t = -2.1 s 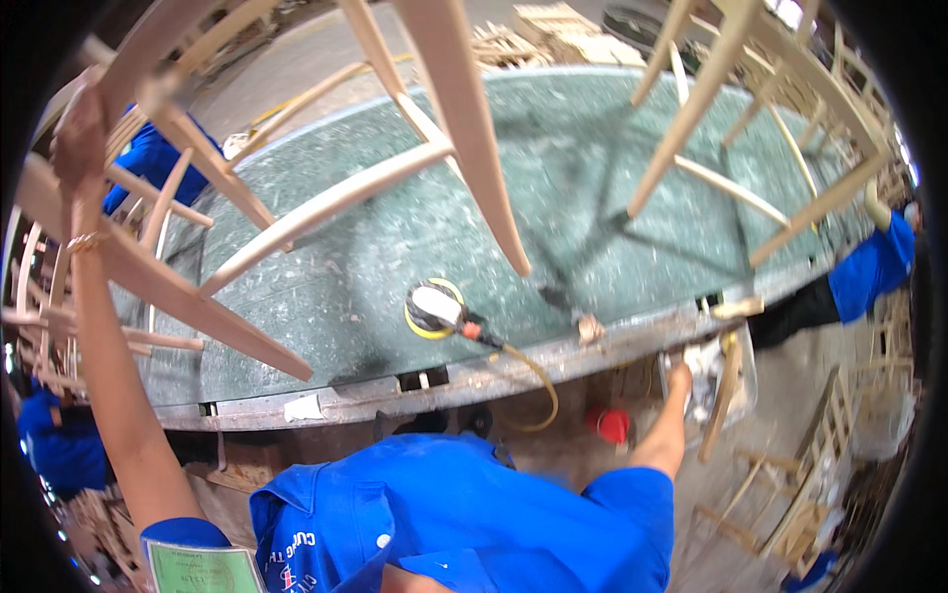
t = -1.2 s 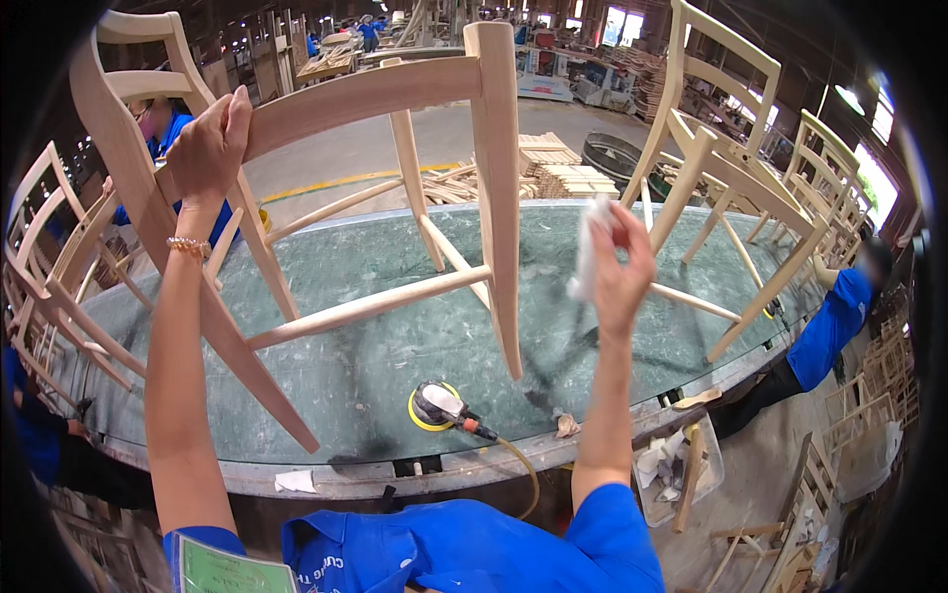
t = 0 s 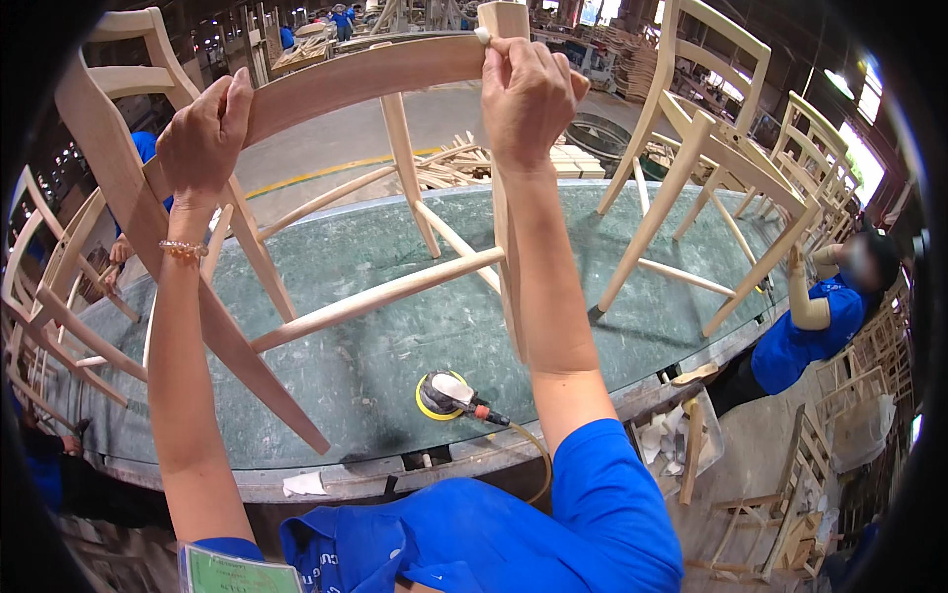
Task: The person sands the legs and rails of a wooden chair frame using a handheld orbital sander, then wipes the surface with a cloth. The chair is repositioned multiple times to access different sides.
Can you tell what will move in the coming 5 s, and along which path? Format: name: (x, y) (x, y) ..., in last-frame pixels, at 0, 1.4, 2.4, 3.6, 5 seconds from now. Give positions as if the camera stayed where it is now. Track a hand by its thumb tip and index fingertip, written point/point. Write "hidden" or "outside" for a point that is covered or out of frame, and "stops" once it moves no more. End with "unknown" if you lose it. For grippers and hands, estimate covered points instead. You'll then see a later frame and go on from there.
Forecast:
white cloth: (483, 37) (485, 64) (527, 110) (494, 70) (580, 304)
right hand: (493, 47)/(495, 47) (488, 37)/(495, 23) (544, 46)/(554, 46) (497, 90)/(498, 80) (597, 264)/(611, 247)

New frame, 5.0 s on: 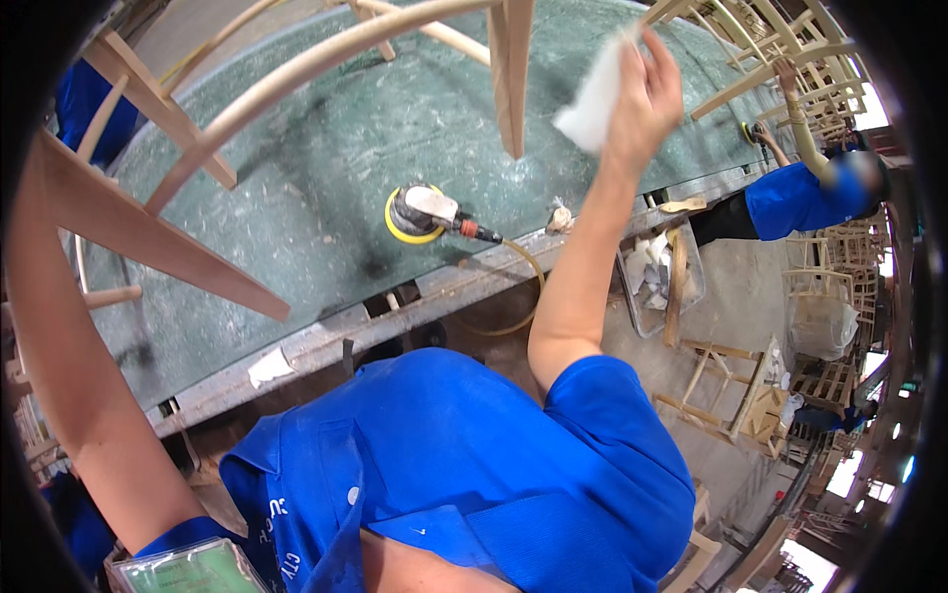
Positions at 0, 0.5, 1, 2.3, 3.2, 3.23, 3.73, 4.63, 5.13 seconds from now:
white cloth: (595, 98) (547, 248) (547, 237) stops
right hand: (619, 55)/(635, 40) (580, 245)/(590, 243) (580, 232)/(585, 235) (360, 277)/(357, 235) (476, 295)/(488, 265) (467, 288)/(477, 257) (435, 153)/(434, 141) (427, 159)/(470, 127) (430, 146)/(471, 117)

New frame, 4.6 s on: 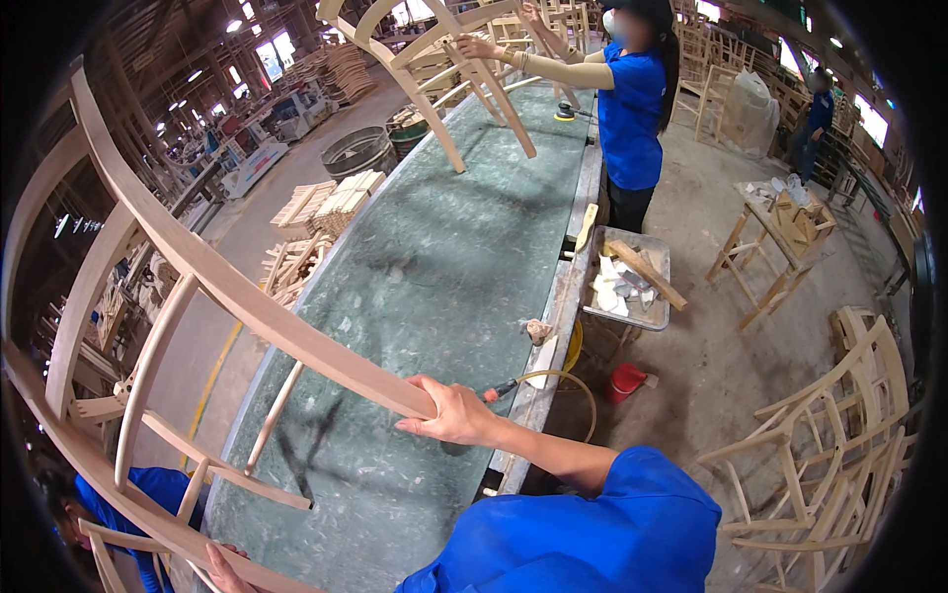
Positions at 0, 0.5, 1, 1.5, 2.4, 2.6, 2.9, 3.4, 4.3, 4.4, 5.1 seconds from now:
wooden chair frame: (156, 326) (148, 327) (149, 337) (155, 352) (151, 371) (154, 368) (171, 365) (207, 396) (155, 375) (151, 369) (144, 364)
orbital sander with yellow pad: (477, 400) (477, 400) (477, 400) (477, 400) (477, 400) (477, 400) (477, 400) (477, 400) (456, 410) (454, 410) (219, 303)
left hand: (214, 554)/(210, 547) (244, 566)/(234, 552) (260, 579)/(268, 566) (264, 586)/(285, 564) (276, 576)/(293, 563) (279, 578)/(296, 563) (305, 589)/(306, 576) (215, 562)/(195, 547) (157, 499)/(163, 494) (150, 490)/(158, 487) (140, 473)/(148, 478)
right hand: (402, 428)/(406, 385) (395, 421)/(400, 381) (379, 411)/(386, 372) (398, 392)/(399, 363) (413, 385)/(414, 363) (417, 388)/(418, 366) (441, 405)/(442, 382) (477, 427)/(472, 408) (465, 413)/(445, 379) (461, 414)/(446, 379) (230, 304)/(221, 269)

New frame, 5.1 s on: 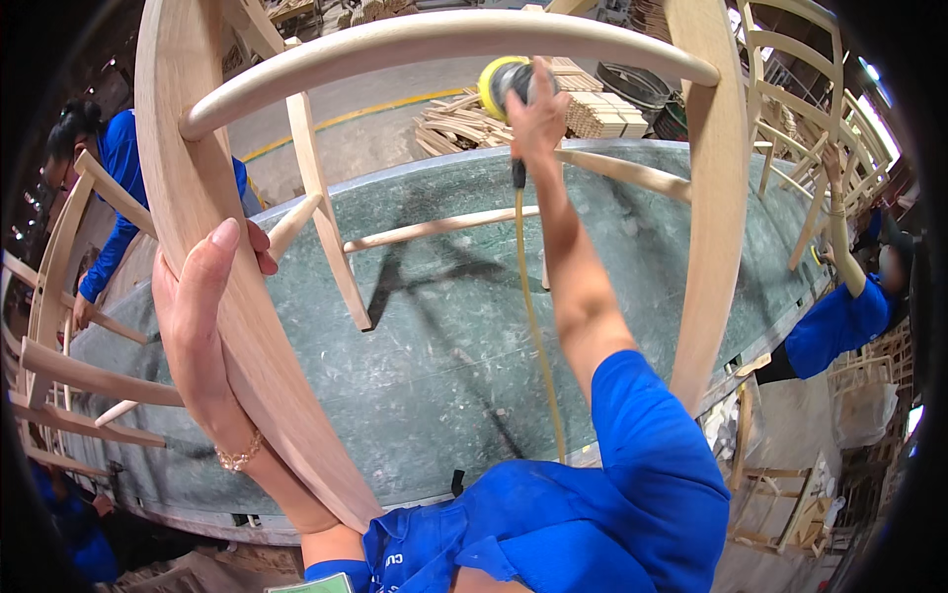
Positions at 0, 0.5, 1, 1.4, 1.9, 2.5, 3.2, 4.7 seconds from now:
wooden chair frame: (444, 52) (445, 49) (357, 65) (337, 93) (352, 91) (343, 112) (368, 89) (389, 94)
orbital sander with yellow pad: (511, 89) (548, 75) (423, 125) (325, 155) (355, 178) (349, 166) (365, 204) (354, 168)
left hand: (228, 218)/(227, 212) (236, 214)/(232, 215) (236, 204)/(245, 187) (230, 214)/(244, 188) (234, 209)/(247, 186) (231, 205)/(246, 193) (235, 201)/(250, 193) (234, 194)/(251, 195)
right hand: (509, 99)/(538, 64) (545, 68)/(578, 47) (424, 128)/(434, 74) (326, 180)/(289, 153) (365, 209)/(328, 179) (352, 197)/(316, 168) (364, 232)/(332, 204) (367, 193)/(325, 173)

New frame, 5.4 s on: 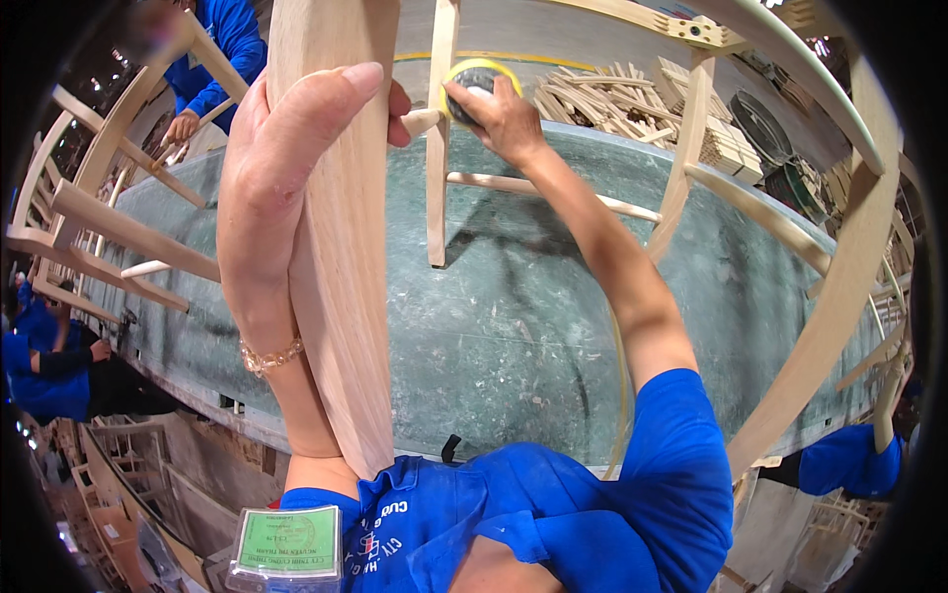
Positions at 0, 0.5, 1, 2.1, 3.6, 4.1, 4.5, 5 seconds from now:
wooden chair frame: (607, 44) (644, 73) (700, 83) (804, 270) (619, 183) (630, 171) (632, 182) (620, 171)
orbital sander with yellow pad: (480, 93) (504, 383) (525, 385) (525, 385) (525, 385) (522, 387) (645, 370) (727, 294)
left hand: (369, 69)/(384, 77) (364, 92)/(373, 97) (344, 199)/(351, 145) (450, 302)/(428, 254) (379, 275)/(367, 258) (383, 286)/(370, 272) (388, 301)/(374, 286) (390, 310)/(373, 285)
right hand: (471, 122)/(441, 85) (501, 407)/(499, 364) (381, 472)/(379, 389) (650, 520)/(668, 482) (724, 380)/(694, 357) (519, 400)/(525, 355) (602, 400)/(651, 399) (715, 308)/(774, 185)

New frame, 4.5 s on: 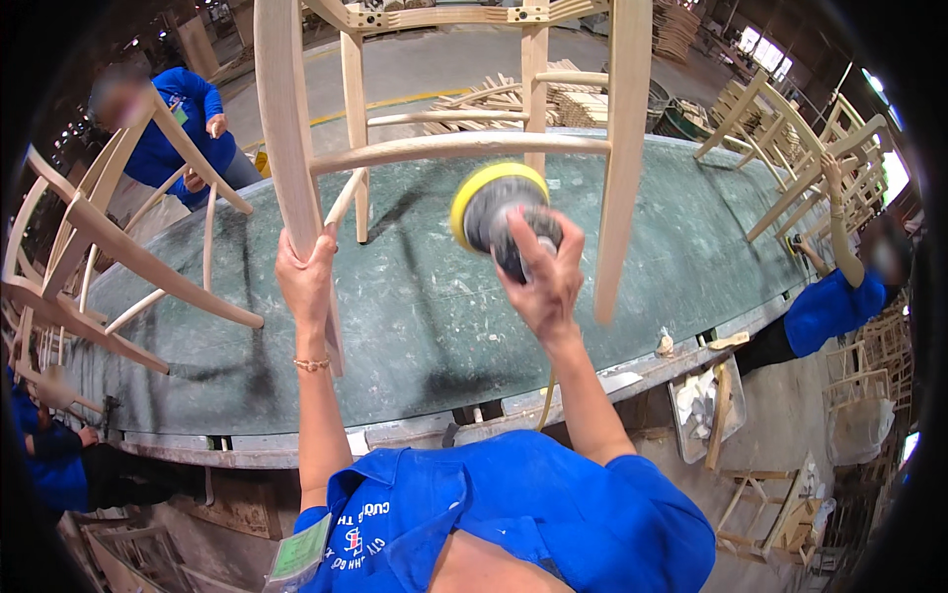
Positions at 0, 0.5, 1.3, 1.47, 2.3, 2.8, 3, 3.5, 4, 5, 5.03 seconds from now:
wooden chair frame: (452, 119) (444, 116) (451, 104) (451, 105) (464, 117) (464, 101) (466, 95) (465, 112) (463, 92) (474, 79) (473, 78)
orbital sander with yellow pad: (507, 219) (501, 127) (501, 161) (494, 184) (488, 188) (516, 343) (507, 351) stops
left hand: (329, 229)/(319, 231) (331, 237)/(318, 234) (330, 222)/(317, 220) (329, 221)/(317, 219) (332, 242)/(320, 237) (335, 235)/(320, 228) (336, 238)/(321, 234) (339, 255)/(326, 249) (345, 265)/(330, 256) (334, 241)/(337, 245) (330, 240)/(338, 244)
right hand: (499, 269)/(508, 221) (505, 142)/(488, 66) (487, 211)/(503, 148) (480, 232)/(488, 179) (476, 230)/(480, 155) (515, 351)/(525, 305) (505, 360)/(515, 319) (504, 358)/(516, 323) stops

